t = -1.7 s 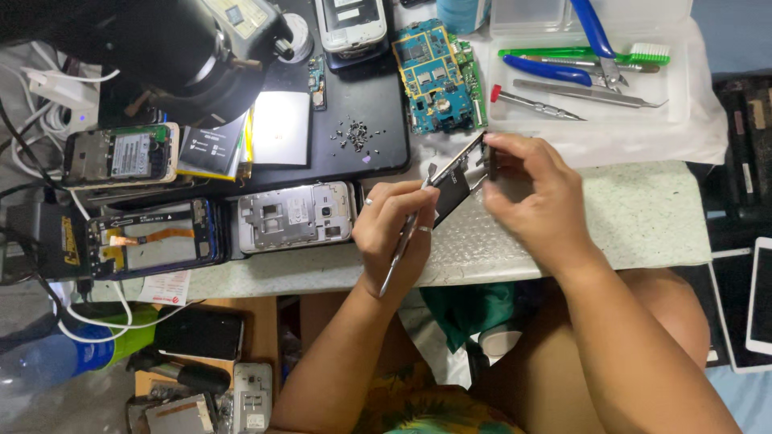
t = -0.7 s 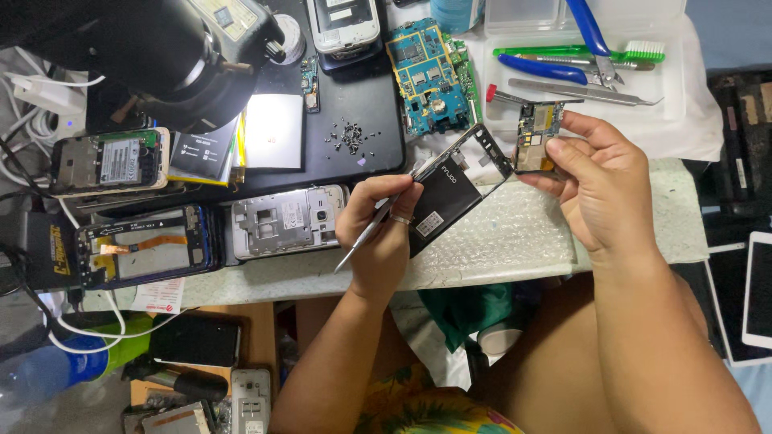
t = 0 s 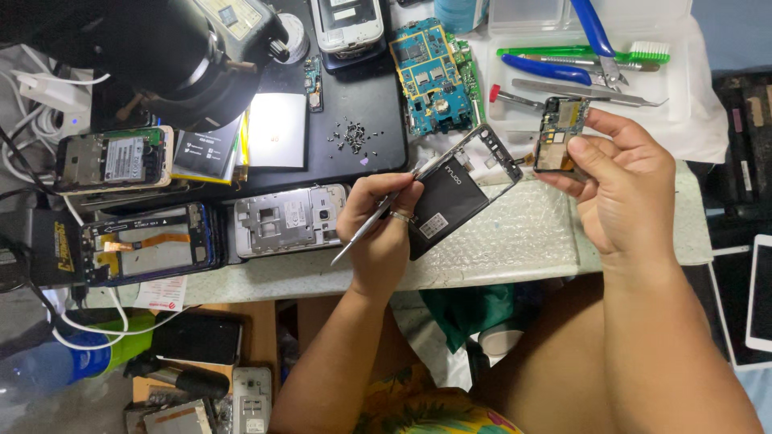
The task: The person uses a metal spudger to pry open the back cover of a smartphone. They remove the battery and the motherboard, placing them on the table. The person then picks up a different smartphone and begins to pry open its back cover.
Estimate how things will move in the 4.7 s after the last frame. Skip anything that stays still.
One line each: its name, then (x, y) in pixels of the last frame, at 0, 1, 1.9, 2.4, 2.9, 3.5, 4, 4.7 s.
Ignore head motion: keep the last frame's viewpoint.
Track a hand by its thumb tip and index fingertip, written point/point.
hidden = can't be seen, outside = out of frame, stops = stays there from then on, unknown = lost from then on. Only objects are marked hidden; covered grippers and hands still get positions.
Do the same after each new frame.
metal spudger: (373, 221) (417, 234) (409, 196) (383, 160) (392, 181) (440, 184) (441, 181) (433, 172)
black phone body with battery: (457, 193) (479, 219) (472, 217) stops
small phone motherboard with orange flex: (560, 135) (589, 118) (509, 161) (509, 190) (525, 175) (523, 161) (513, 163) (547, 131)
left hand: (416, 187)/(406, 181) (458, 207)/(453, 201) (472, 164)/(453, 162) (445, 142)/(429, 137) (455, 153)/(438, 144) (462, 162)/(468, 155) (473, 163)/(469, 159) (465, 154)/(465, 151)
right hand: (575, 138)/(577, 115) (607, 126)/(615, 101) (507, 187)/(535, 136) (498, 205)/(514, 168) (516, 187)/(529, 153) (511, 189)/(528, 137) (495, 185)/(515, 136) (541, 149)/(535, 125)

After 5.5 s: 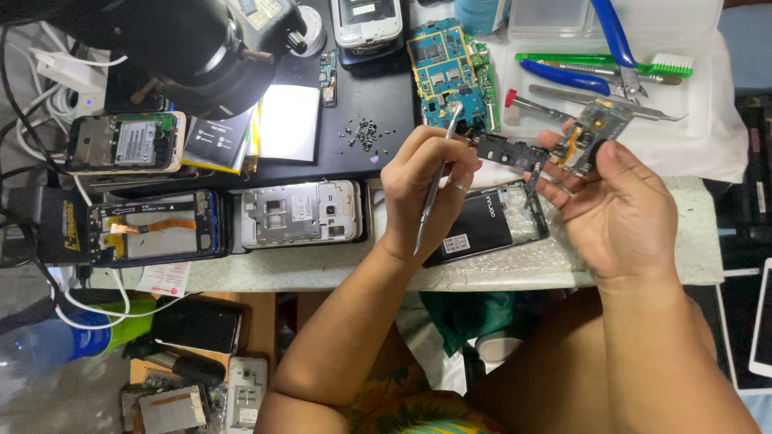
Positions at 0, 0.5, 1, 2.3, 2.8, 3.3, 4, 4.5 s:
metal spudger: (437, 178) (378, 216) (257, 240) (448, 245) (449, 235) (431, 240) (256, 226) hidden
black phone body with battery: (485, 222) (485, 222) (485, 222) (484, 225) (477, 223) (459, 223) (298, 211) (296, 212)
small phone motherboard with orange flex: (591, 136) (598, 141) (578, 140) (577, 141) (572, 142) (548, 155) (551, 156) (544, 151)
black plastic bracket: (511, 154) (444, 165) (297, 193) (473, 222) (472, 227) (454, 227) (290, 210) (280, 204)
left hand: (468, 162)/(468, 158) (409, 191)/(410, 187) (263, 221)/(265, 211) (479, 276)/(457, 227) (462, 269)/(460, 220) (441, 273)/(441, 226) (279, 255)/(263, 217) (404, 261)/(393, 249)
right hand: (612, 143)/(579, 126) (619, 149)/(590, 141) (596, 151)/(584, 152) (591, 151)/(583, 153) (586, 155)/(580, 159) (557, 161)/(551, 159) (560, 166)/(560, 163) (545, 169)/(564, 148)

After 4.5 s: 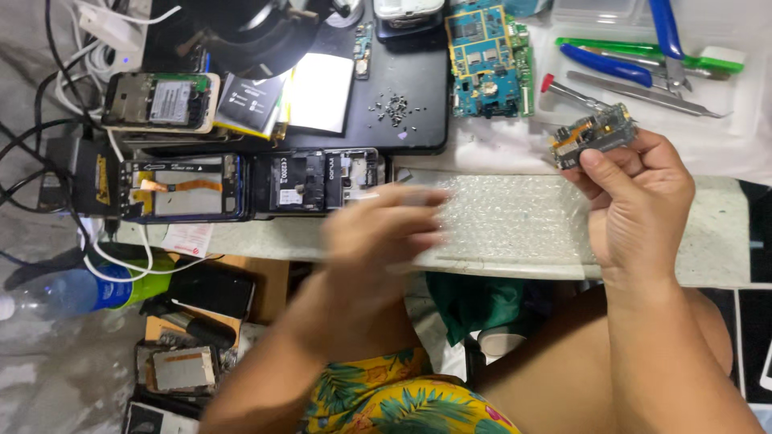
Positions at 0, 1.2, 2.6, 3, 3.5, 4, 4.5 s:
metal spudger: hidden (505, 150) (518, 148) (523, 153) (534, 153) (542, 158) (538, 165)
small phone motherboard with orange flex: (592, 135) (598, 145) (600, 145) (603, 148) (605, 150) (614, 133) (632, 140)
left hand: (439, 232)/(429, 218) (563, 145)/(560, 126) (567, 152)/(567, 127) (572, 153)/(569, 133) (574, 154)/(577, 135) (571, 152)/(572, 147) (578, 150)/(603, 112)
right hand: (591, 154)/(615, 133) (626, 156)/(630, 129) (622, 149)/(647, 123) (622, 153)/(640, 129) (595, 163)/(614, 132) (642, 142)/(650, 115) (645, 142)/(658, 120)

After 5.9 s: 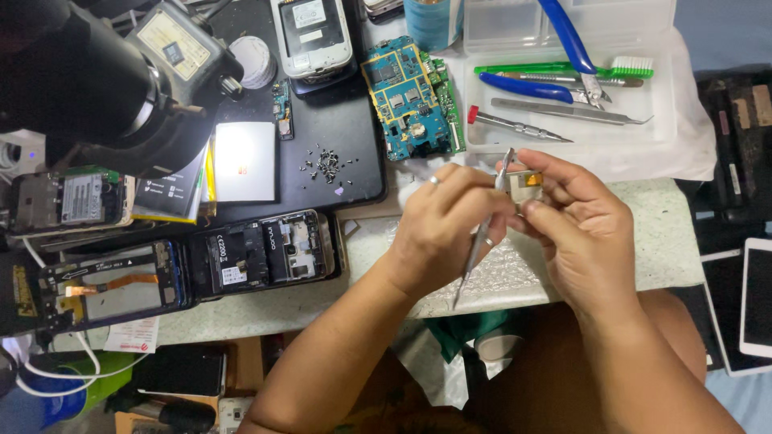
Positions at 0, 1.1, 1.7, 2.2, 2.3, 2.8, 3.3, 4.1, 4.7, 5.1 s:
metal spudger: (482, 229) (449, 217) (462, 233) (387, 204) (382, 208) (442, 250) (491, 266) (486, 242) (416, 201) (400, 201)
small phone motherboard with orange flex: (519, 188) (514, 171) (504, 168) (463, 157) (455, 158) (492, 182) (527, 205) (512, 187) (500, 174) (491, 175)
left hand: (501, 219)/(505, 209) (493, 190)/(473, 183) (484, 203)/(476, 203) (431, 170)/(414, 176) (429, 169)/(407, 176) (478, 212)/(475, 205) (509, 242)/(516, 235) (496, 227)/(505, 219) (461, 176)/(450, 171) (440, 175)/(438, 165)
right hand: (528, 204)/(524, 154) (521, 200)/(555, 155) (507, 189)/(519, 177) (513, 197)/(530, 192) (538, 185)/(554, 179) (585, 157)/(594, 151) (367, 65)/(370, 53) outside (546, 171)/(542, 144) (536, 176)/(533, 151)

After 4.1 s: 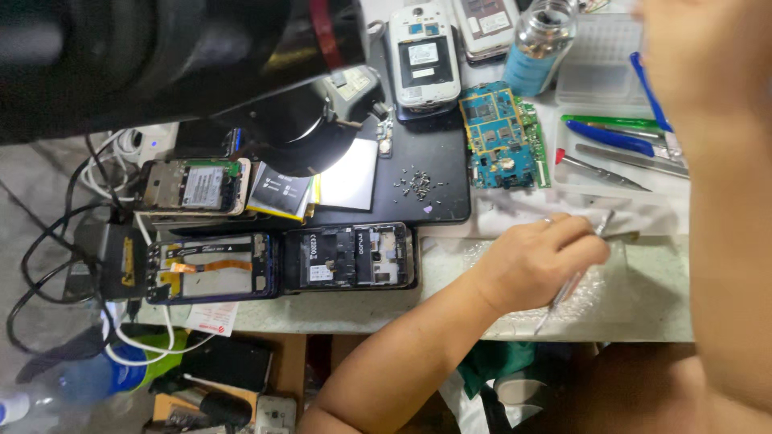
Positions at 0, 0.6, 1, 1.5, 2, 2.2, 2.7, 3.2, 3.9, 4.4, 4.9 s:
metal spudger: (572, 275) (510, 227) (495, 224) (504, 230) (500, 227) (500, 226) (500, 224) (500, 225) (517, 227) (490, 221) (492, 223)
small phone motherboard with orange flex: (603, 228) (594, 214) (584, 214) (583, 222) (583, 221) (582, 219) (581, 217) (583, 217) (639, 192) (579, 197) (571, 194)
left hand: (582, 263)/(596, 255) (558, 211)/(549, 205) (537, 207)/(537, 198) (547, 209)/(545, 205) (544, 208)/(540, 204) (542, 208)/(540, 202) (540, 206)/(539, 202) (540, 206)/(540, 200) (565, 208)/(545, 198) (552, 207)/(536, 197) (550, 207)/(535, 196)
right hand: outside/(648, 16) (639, 219)/(636, 194) (626, 222)/(624, 200) (615, 220)/(629, 199) (637, 211)/(626, 199) (637, 211)/(626, 198) (632, 213)/(630, 196) (632, 214)/(631, 197) (674, 218)/(707, 217) (580, 241)/(620, 255) (580, 238)/(633, 222)

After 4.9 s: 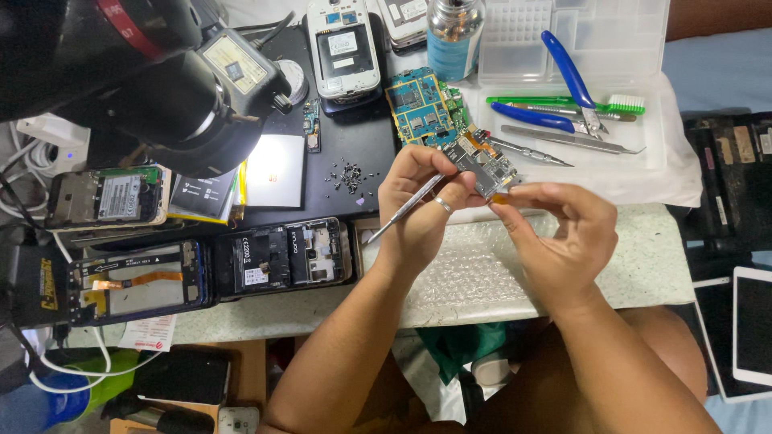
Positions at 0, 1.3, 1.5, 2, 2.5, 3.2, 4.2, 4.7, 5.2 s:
metal spudger: (413, 201) (468, 230) (467, 226) (431, 223) (253, 335) (426, 204) (414, 202) (423, 207) (436, 206)
small phone motherboard with orange flex: (482, 165) (500, 176) (501, 174) (477, 158) (290, 235) (505, 178) (493, 179) (496, 172) (488, 162)
left hand: (465, 180)/(450, 171) (484, 207)/(484, 199) (483, 202)/(483, 194) (459, 179)/(442, 182) (283, 269)/(241, 287) (478, 183)/(461, 168) (457, 182)/(442, 171) (465, 179)/(446, 170) (473, 180)/(450, 171)
right hand: (499, 208)/(537, 185) (574, 165)/(605, 159) (568, 170)/(601, 156) (566, 168)/(593, 158) (319, 257)/(307, 256) (525, 184)/(532, 153) (531, 186)/(536, 157) (519, 189)/(542, 150) (515, 192)/(531, 172)

